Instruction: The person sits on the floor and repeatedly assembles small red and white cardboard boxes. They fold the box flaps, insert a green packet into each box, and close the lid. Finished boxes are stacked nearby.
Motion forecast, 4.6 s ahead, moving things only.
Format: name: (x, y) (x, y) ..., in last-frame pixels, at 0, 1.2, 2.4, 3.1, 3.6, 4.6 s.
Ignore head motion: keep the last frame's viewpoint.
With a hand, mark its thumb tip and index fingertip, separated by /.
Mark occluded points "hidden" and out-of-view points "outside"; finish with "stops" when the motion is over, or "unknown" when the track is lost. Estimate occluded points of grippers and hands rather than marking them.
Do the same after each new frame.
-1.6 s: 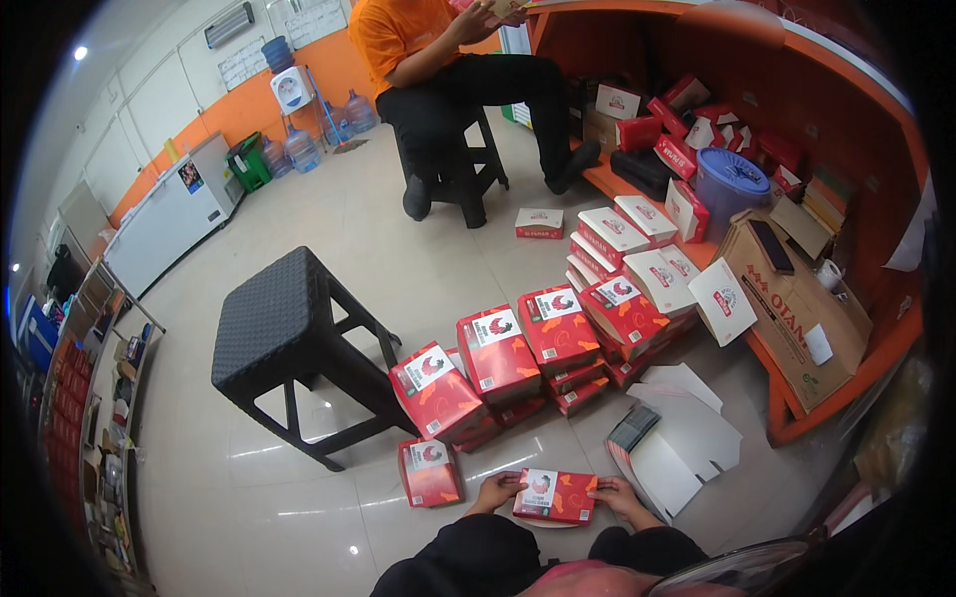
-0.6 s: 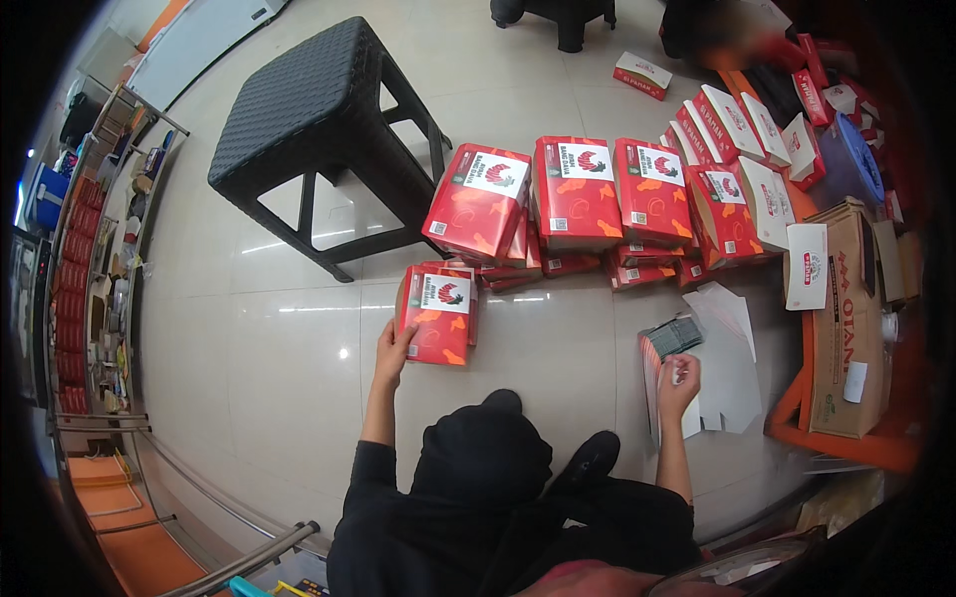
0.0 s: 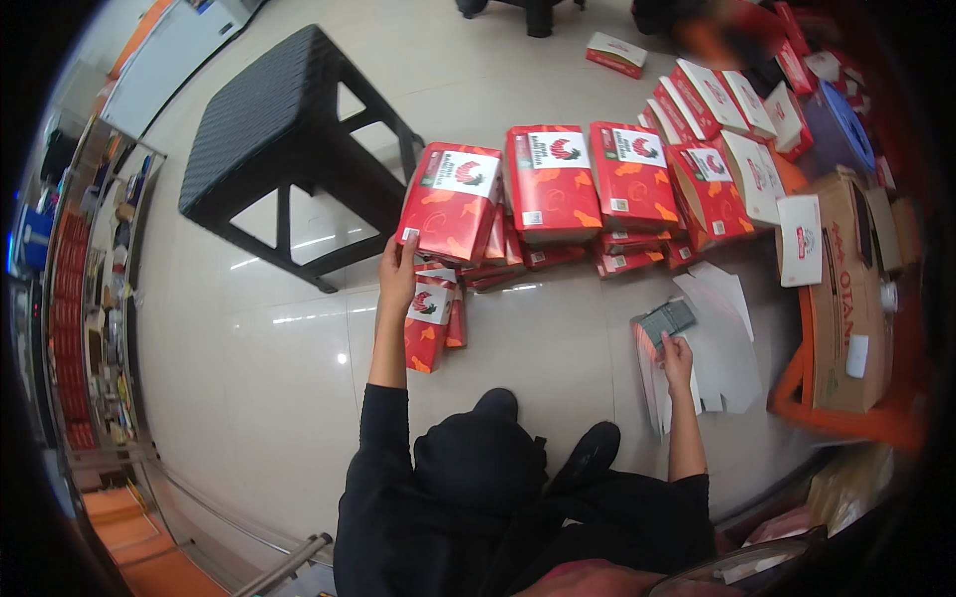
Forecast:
red and white cardboard box: (699, 355) (590, 362) (552, 365) (556, 363) (577, 366) (598, 355)
left hand: (407, 236)/(409, 230) (539, 331)/(544, 333) (578, 363)/(585, 360) (585, 377)/(587, 359) (591, 382)/(597, 349) (562, 404)/(595, 371)
right hand: (664, 333)/(665, 346) (675, 363)/(674, 360) (611, 394)/(635, 370) (607, 386)/(605, 367) (600, 391)/(631, 350) (614, 367)/(624, 365)

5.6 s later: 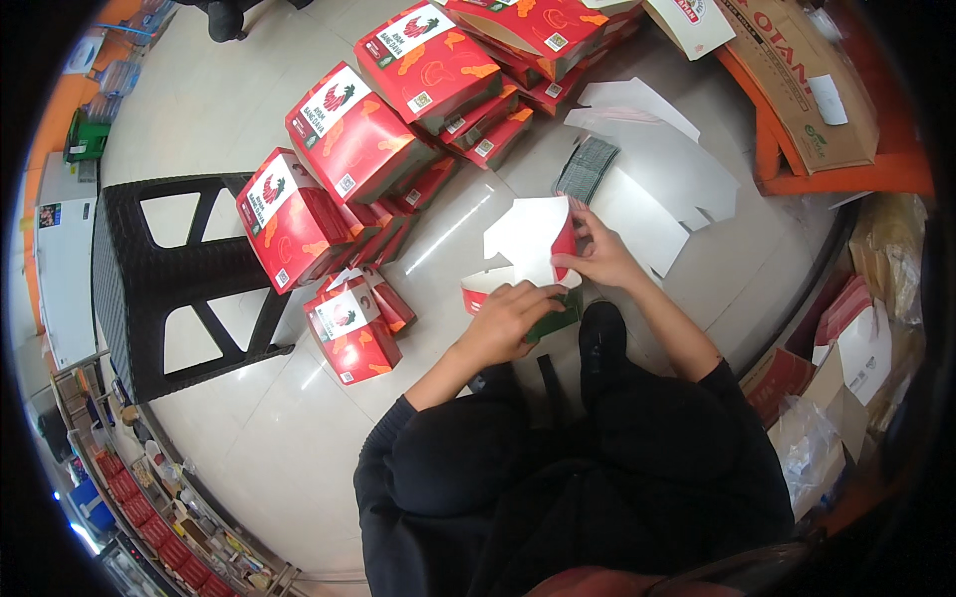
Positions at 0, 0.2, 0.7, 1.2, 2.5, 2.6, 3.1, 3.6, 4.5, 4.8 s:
red and white cardboard box: (526, 269) (519, 267) (540, 305) (523, 290) (514, 282) (513, 282) (519, 289) (526, 292) (534, 284) (529, 285)
left hand: (532, 336)/(558, 307) (546, 325)/(561, 283) (474, 268)/(493, 250) (476, 256)/(481, 232) (476, 307)/(467, 299) (473, 306)/(466, 290) (477, 292)/(470, 280) (488, 298)/(473, 284) (512, 318)/(479, 276) (501, 302)/(473, 272)
right hand: (561, 255)/(569, 224) (554, 246)/(558, 248) (554, 257)/(555, 261) (547, 238)/(542, 234) (564, 284)/(558, 257) (562, 292)/(553, 259) (562, 281)/(562, 257) (568, 281)/(568, 259) stops

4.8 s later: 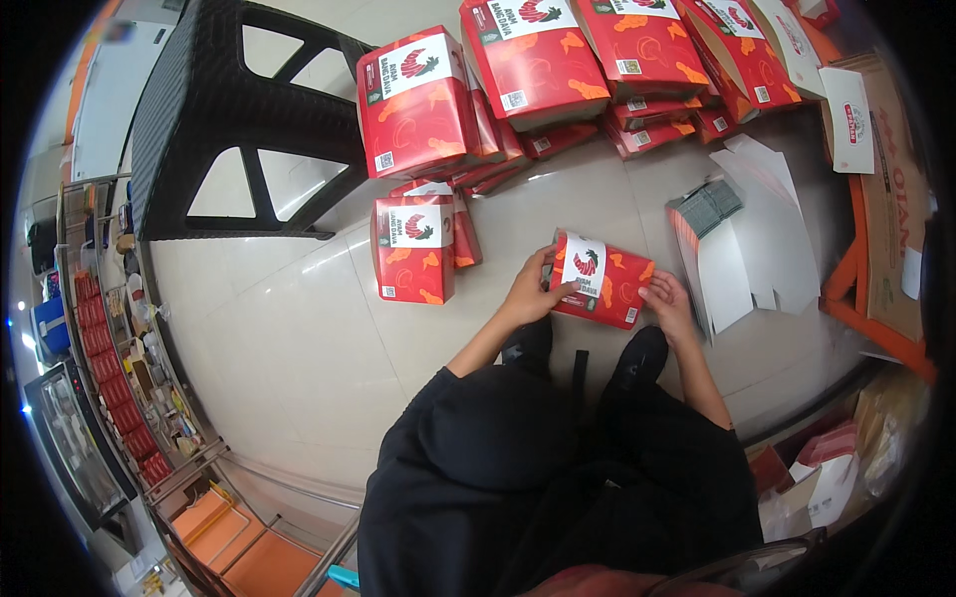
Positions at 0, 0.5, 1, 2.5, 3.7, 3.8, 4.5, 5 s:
red and white cardboard box: (599, 279) (591, 279) (398, 266) stops
red and white cardboard box: (742, 246) (742, 246) (742, 246) (605, 270) (594, 300) (593, 296) (570, 268) (567, 269)
left hand: (578, 286)/(561, 244) (563, 280)/(549, 239) (329, 237)/(337, 230) (551, 252)/(561, 256) (614, 293)/(620, 291) (614, 288)/(618, 286) (607, 270)/(603, 266) (613, 271)/(609, 279)
right hand: (642, 290)/(649, 272) (637, 290)/(633, 276) (690, 255)/(699, 252) (720, 294)/(711, 285) (671, 264)/(634, 276) (700, 283)/(662, 275) (637, 295)/(632, 284) (629, 296)/(631, 277)

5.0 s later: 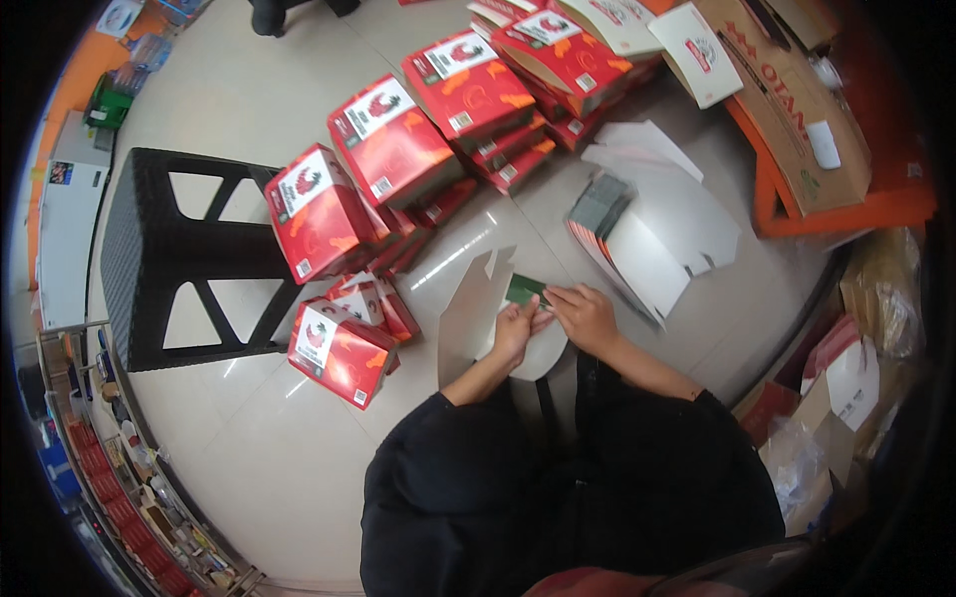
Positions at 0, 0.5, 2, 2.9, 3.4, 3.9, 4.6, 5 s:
red and white cardboard box: (503, 313) (511, 296) (515, 300) (515, 310) (537, 328) (523, 310) (518, 325) (509, 297)
left hand: (535, 298)/(536, 307) (561, 336)/(554, 297) (505, 370)/(521, 337) (556, 364)/(571, 338) (471, 297)/(496, 295) (498, 277)/(488, 253) (485, 281)/(484, 272) (439, 289)/(439, 279)
right hand: (555, 314)/(550, 296) (585, 288)/(568, 282) (537, 320)/(536, 310) (553, 290)/(553, 287) (558, 286)/(558, 291) (546, 266)/(540, 253) (552, 280)/(554, 279) (581, 281)/(582, 273)

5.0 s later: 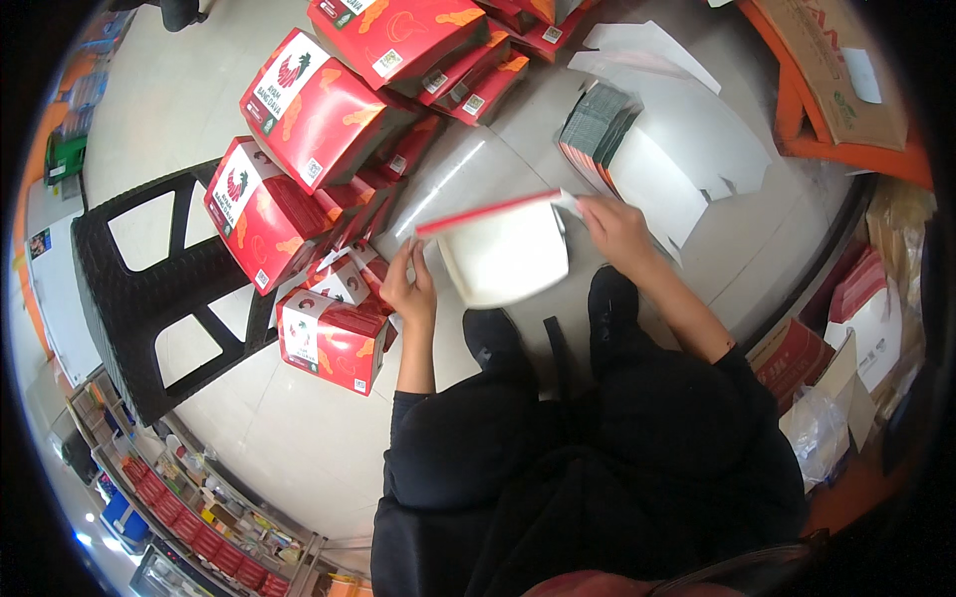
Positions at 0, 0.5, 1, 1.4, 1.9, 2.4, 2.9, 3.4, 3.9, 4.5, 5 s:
red and white cardboard box: (499, 246) (506, 239) (507, 237) (509, 241) (514, 245) (509, 243) (499, 257) (335, 357) (320, 349) (310, 358) (310, 358)
red and white cardboard box: (665, 157) (665, 157) (665, 157) (665, 157) (665, 157) (665, 157) (665, 157) (665, 157) (679, 153) (647, 168) (544, 242)
left hand: (419, 249)/(416, 238) (458, 270)/(454, 257) (438, 266)/(451, 257) (457, 260)/(460, 250) (459, 256)/(457, 248) (466, 257)/(451, 240) (444, 296)/(406, 254) (295, 381)/(296, 353) (271, 374)/(280, 348) (535, 260)/(496, 178) (479, 236)/(480, 224)
right hand: (581, 216)/(581, 207) (568, 236)/(570, 221) (571, 235)/(567, 217) (571, 234)/(554, 204) (554, 216)/(552, 205) (554, 218)/(554, 199) (545, 250)/(537, 226) (368, 358)/(381, 321) (600, 148)/(611, 152) (577, 229)/(585, 228) (619, 226)/(599, 203)

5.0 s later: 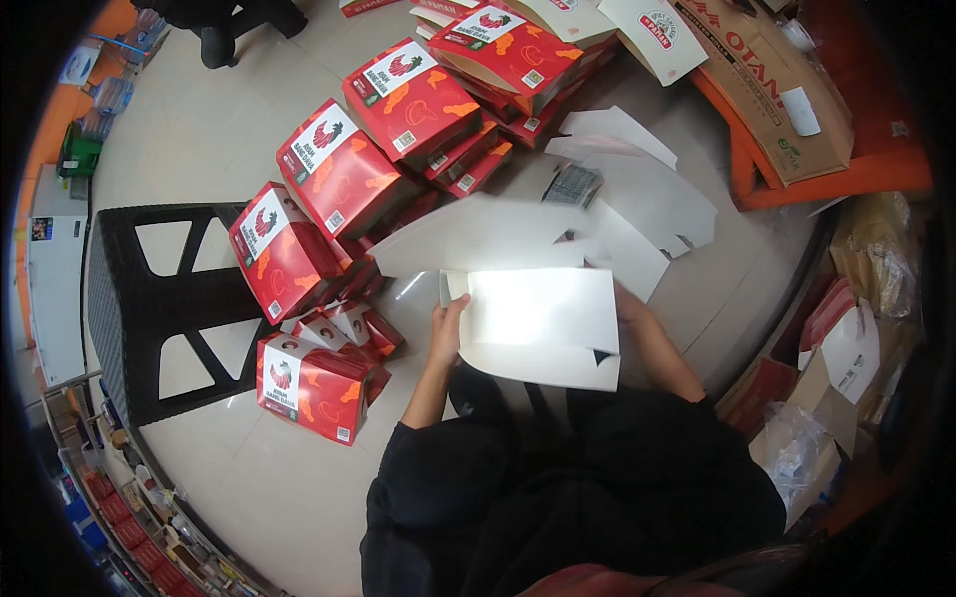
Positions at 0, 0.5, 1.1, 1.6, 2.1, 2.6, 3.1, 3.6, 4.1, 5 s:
red and white cardboard box: (526, 298) (513, 270) (485, 300) (482, 302) (484, 292) (509, 289) (520, 261) (516, 264) (522, 260) (523, 296)
left hand: (470, 294)/(471, 285) (502, 311)/(477, 292) (518, 290)/(528, 285) (526, 292)/(531, 298) (538, 315)/(528, 276) (513, 343)/(516, 290) (504, 333)/(514, 300) (511, 330)/(520, 296) (508, 327)/(525, 297) (431, 282)/(427, 259)
right hand: (591, 285)/(575, 267) (544, 271)/(541, 276) (564, 313)/(568, 284) (556, 300)/(544, 285) (574, 282)/(554, 265) (538, 300)/(526, 277) (541, 272)/(547, 262) (544, 271)/(543, 265) (547, 268)/(545, 263) (566, 256)/(564, 268)

